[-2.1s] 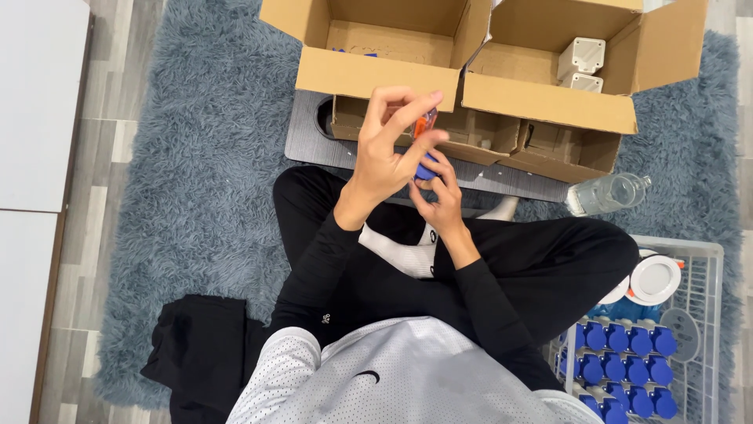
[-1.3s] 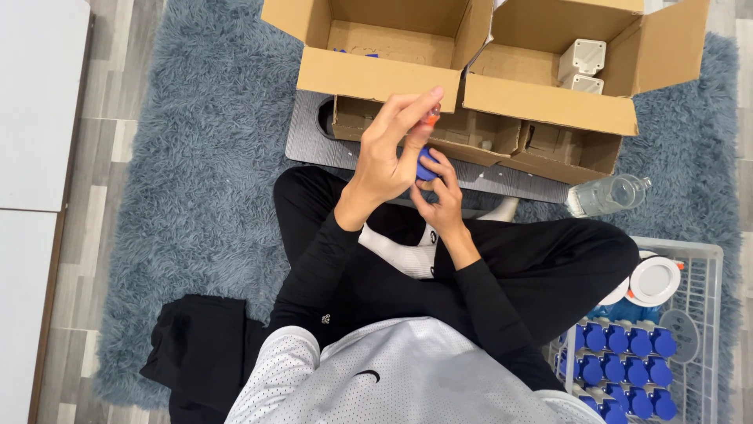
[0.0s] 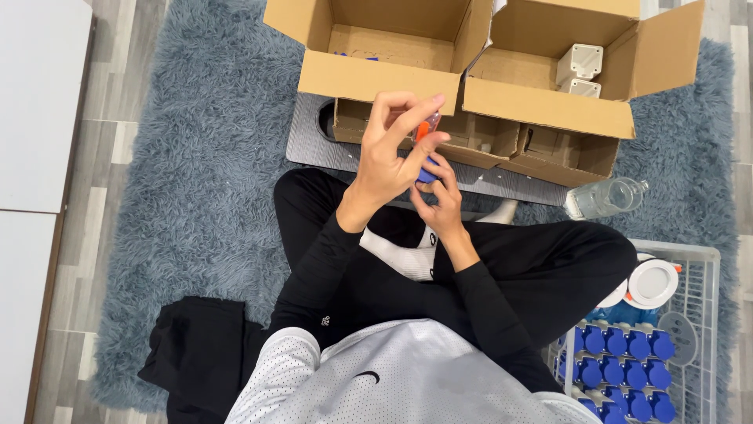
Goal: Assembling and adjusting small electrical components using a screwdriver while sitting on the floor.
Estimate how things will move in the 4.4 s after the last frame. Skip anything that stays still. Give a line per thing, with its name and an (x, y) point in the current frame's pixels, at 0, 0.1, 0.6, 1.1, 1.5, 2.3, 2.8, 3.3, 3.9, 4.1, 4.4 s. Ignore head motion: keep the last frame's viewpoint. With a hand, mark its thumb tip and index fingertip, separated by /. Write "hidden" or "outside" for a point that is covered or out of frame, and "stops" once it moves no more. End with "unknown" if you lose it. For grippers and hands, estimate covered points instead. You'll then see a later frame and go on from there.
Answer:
orange-handled screwdriver: (424, 131) (424, 126) (426, 124) (425, 125) (423, 127) (427, 126) (430, 128) (403, 149) (413, 288) (422, 315) (434, 320)
left hand: (441, 132)/(437, 94) (437, 130)/(439, 94) (428, 128)/(437, 93) (428, 128)/(440, 96) (422, 128)/(435, 93) (428, 129)/(439, 97) (432, 133)/(436, 91) (418, 156)/(410, 112) (426, 308)/(449, 275) (430, 331)/(452, 305) (435, 323)/(448, 304)
right hand: (410, 182)/(417, 184) (410, 183)/(417, 184) (410, 182)/(418, 185) (410, 183)/(418, 184) (410, 183)/(417, 184) (411, 182)/(418, 185) (410, 182)/(418, 184) (410, 182)/(418, 185) (412, 185)/(431, 173) (406, 183)/(439, 154) (415, 182)/(438, 152)

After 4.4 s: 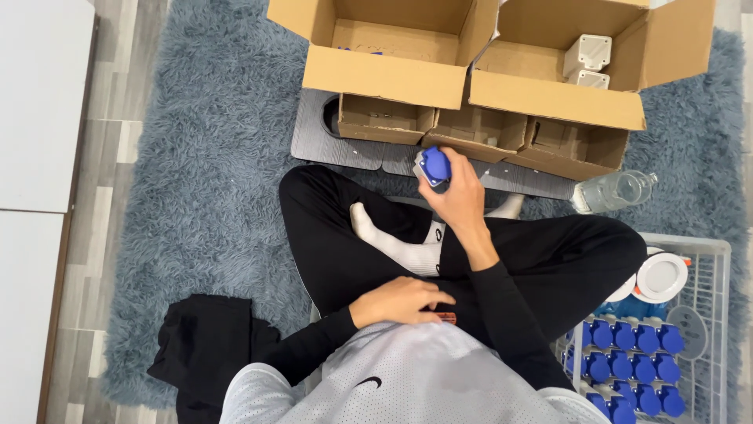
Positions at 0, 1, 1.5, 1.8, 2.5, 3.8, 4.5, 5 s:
orange-handled screwdriver: (440, 317) (425, 314) stops
white socket with blue cap: (434, 167) (428, 230) (432, 233) (432, 236) (434, 241) (445, 241) (445, 242) (441, 246)
left hand: (440, 319)/(454, 301) (422, 243)/(422, 210) (423, 240)/(426, 210) (425, 241)/(428, 216) (421, 234)/(432, 218) (440, 265)/(441, 221) (442, 265)/(442, 221) (433, 241)/(441, 221)
right hand: (419, 178)/(441, 148) (434, 247)/(445, 211) (434, 251)/(443, 214) (431, 261)/(441, 214) (434, 260)/(440, 220) (450, 249)/(452, 218) (454, 250)/(455, 219) (442, 267)/(450, 224)

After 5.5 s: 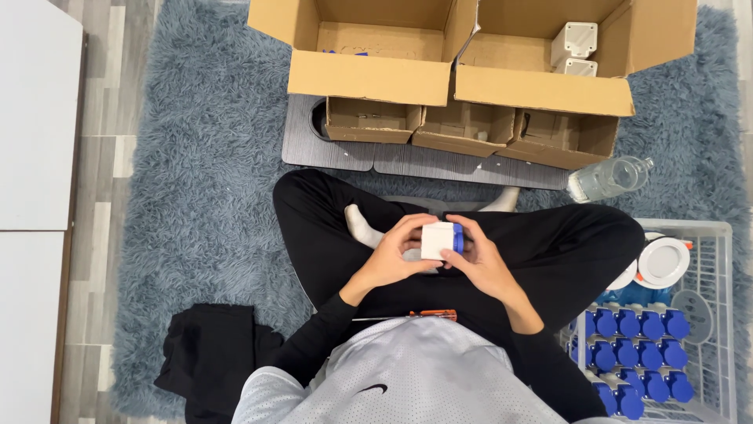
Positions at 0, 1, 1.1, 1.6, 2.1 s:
left hand: (440, 266)/(436, 219) (438, 260)/(436, 218) (432, 249)/(436, 219) (442, 265)/(444, 229) (437, 245)/(447, 225)
right hand: (444, 253)/(448, 215) (446, 255)/(451, 217) (444, 261)/(451, 217) (455, 253)/(455, 218) (443, 267)/(448, 232)

